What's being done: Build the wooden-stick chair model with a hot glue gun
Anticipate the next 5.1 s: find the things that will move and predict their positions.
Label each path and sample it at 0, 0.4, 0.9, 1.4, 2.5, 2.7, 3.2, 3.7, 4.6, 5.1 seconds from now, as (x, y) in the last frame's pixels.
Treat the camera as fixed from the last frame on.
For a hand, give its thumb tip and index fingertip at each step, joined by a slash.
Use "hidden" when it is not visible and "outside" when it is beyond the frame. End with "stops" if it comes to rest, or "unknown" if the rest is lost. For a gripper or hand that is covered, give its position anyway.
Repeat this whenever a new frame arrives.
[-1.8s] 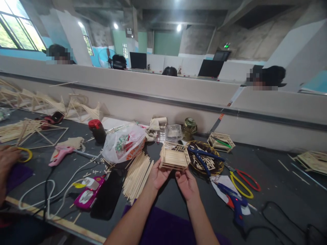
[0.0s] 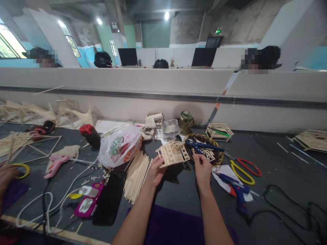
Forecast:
wooden-stick chair model: (173, 154) (173, 154) (166, 148) (165, 149) (166, 148) (168, 150) (170, 151) (176, 152) (178, 153) (178, 152)
left hand: (165, 158)/(165, 154) (163, 158)/(163, 153) (154, 154)/(157, 148) (153, 154)/(155, 147) (157, 155)/(158, 150) (161, 157)/(162, 153) (170, 162)/(170, 158) (180, 170)/(181, 163) (182, 175)/(186, 168) (181, 174)/(186, 168)
right hand: (195, 154)/(193, 157) (194, 155)/(191, 160) (178, 162)/(179, 156) (173, 163)/(174, 165) (179, 159)/(179, 159) (176, 159)/(174, 163) (176, 160)/(174, 160) (179, 160)/(178, 156) (184, 163)/(181, 162) (181, 166)/(179, 160)

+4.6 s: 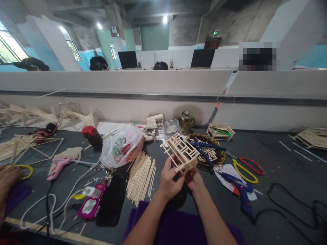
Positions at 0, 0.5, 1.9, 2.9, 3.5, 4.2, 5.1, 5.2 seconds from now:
left hand: (185, 174)/(189, 167) (184, 174)/(188, 167) (169, 160)/(169, 157) (172, 163)/(173, 158) (172, 164)/(175, 158) (172, 166)/(177, 159) (172, 161)/(170, 158) (172, 161)/(170, 158)
right hand: (187, 162)/(184, 161) (184, 165)/(181, 159) (180, 163)/(178, 160) (180, 162)/(180, 162) (188, 158)/(182, 154) (185, 160)/(182, 158) (180, 163)/(182, 156) (181, 164)/(183, 157)

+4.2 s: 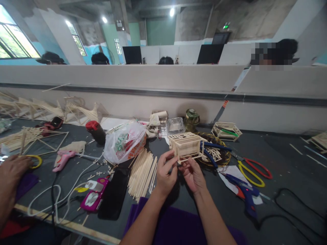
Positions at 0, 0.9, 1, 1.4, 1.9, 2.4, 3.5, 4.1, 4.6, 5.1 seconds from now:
wooden-stick chair model: (187, 147) (187, 146) (187, 147) (183, 149) (182, 149) (181, 148) (184, 148) (179, 155) (179, 158) (179, 159)
left hand: (174, 164)/(180, 157) (175, 159)/(173, 156) (174, 159)/(173, 156) (174, 159)/(171, 154) (175, 159)/(169, 151) (175, 160)/(171, 152) (174, 160)/(170, 154) (172, 167)/(166, 143) (176, 170)/(169, 145) (175, 173)/(169, 147)
right hand: (188, 159)/(186, 157) (183, 162)/(185, 155) (183, 163)/(186, 156) (180, 164)/(182, 157) (179, 165)/(182, 157) (179, 164)/(182, 156) (185, 160)/(186, 156) (186, 165)/(183, 156) (205, 171)/(201, 171) (244, 194)/(248, 202)

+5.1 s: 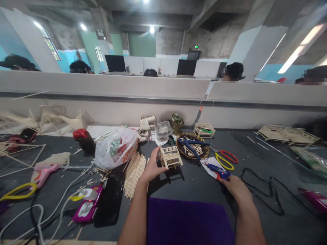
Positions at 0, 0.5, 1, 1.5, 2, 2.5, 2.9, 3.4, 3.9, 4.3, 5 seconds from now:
blue hot glue gun: (222, 173) (230, 172) (203, 142) (182, 142) (178, 143) stops
right hand: (222, 178)/(226, 184) (230, 177)/(235, 183) (201, 150)/(203, 143) (182, 149)/(181, 145) stops

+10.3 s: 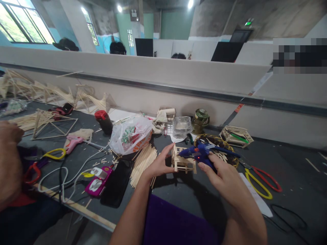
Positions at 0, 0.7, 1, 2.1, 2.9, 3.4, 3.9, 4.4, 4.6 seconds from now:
blue hot glue gun: (200, 152) (201, 153) (202, 153) (204, 153) (206, 154) (213, 154) (229, 153) (225, 157) (226, 157)
right hand: (201, 162)/(199, 157) (202, 162)/(201, 157) (203, 162)/(202, 158) (205, 163)/(204, 158) (207, 164)/(205, 157) (213, 164)/(212, 161) (225, 163)/(225, 161) stops

